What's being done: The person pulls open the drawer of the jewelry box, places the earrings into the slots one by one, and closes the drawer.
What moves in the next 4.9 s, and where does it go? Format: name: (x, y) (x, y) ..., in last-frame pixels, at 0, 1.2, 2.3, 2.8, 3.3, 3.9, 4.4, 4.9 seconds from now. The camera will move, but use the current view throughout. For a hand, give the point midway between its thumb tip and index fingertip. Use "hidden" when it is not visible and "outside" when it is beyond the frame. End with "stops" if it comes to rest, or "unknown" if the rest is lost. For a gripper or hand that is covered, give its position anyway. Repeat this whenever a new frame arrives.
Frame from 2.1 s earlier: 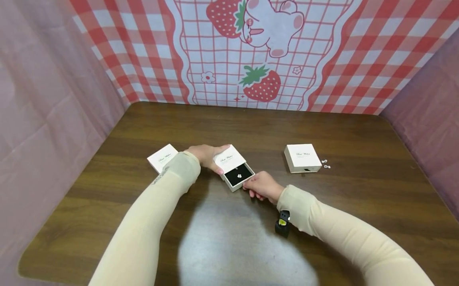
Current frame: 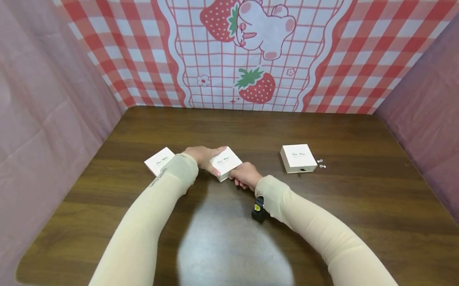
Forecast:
left hand: (228, 160) (260, 171) (300, 151) (299, 155) (294, 157) (301, 156) stops
right hand: (236, 179) (304, 174) (311, 177) stops

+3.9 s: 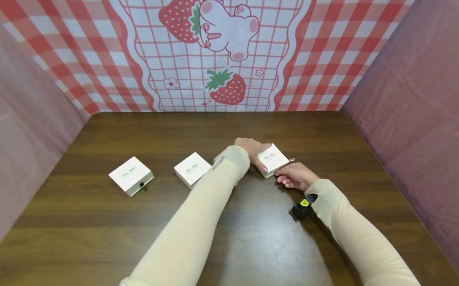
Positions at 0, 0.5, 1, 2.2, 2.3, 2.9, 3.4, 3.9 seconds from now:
white jewelry box with drawer: (272, 160) (271, 160) (273, 160) (276, 165) (276, 165) (278, 167) stops
right hand: (279, 174) (280, 175) (281, 176) (288, 184) (289, 186) (292, 192) (293, 196) (309, 168)

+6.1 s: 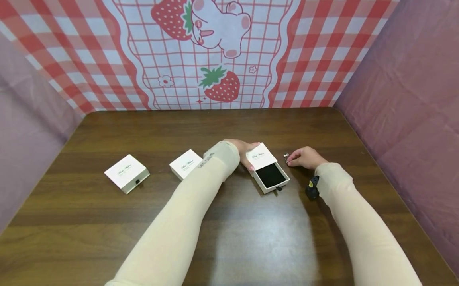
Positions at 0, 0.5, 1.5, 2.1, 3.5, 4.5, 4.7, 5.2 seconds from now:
small silver earring: (288, 162) (290, 164) (293, 165) (285, 170) (275, 177) stops
right hand: (291, 163) (293, 164) (298, 165) (289, 169) (279, 176) (278, 177) (278, 178) (278, 173)

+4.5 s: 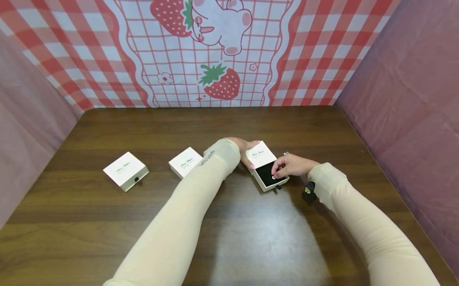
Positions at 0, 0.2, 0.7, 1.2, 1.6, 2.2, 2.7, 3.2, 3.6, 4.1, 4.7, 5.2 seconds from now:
small silver earring: (286, 153) (286, 153) (286, 153) (286, 153) (285, 154) hidden hidden (285, 155) (290, 154) (299, 155) (286, 165) (276, 168)
right hand: (277, 176) (278, 177) (278, 172) (294, 155) (289, 157) (289, 159) (288, 158) (290, 158) (296, 157) (304, 160) (293, 169) (282, 171)

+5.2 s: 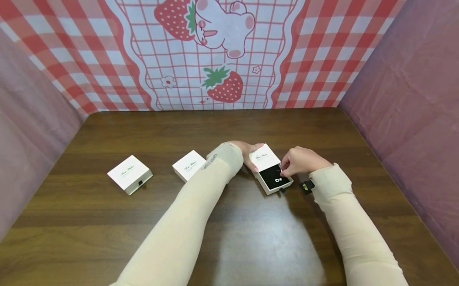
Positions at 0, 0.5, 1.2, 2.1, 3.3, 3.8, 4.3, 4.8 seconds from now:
small silver earring: (280, 171) (275, 175) hidden (270, 171) stops
right hand: (286, 174) (282, 173) (277, 173) (281, 171) (283, 193) (286, 190) (285, 190) (283, 187)

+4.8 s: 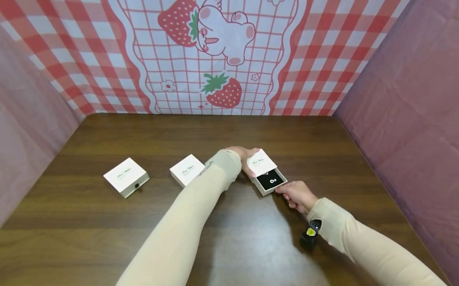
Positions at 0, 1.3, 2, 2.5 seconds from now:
white jewelry box with drawer: (266, 171) (261, 167) stops
right hand: (280, 192) (273, 181) stops

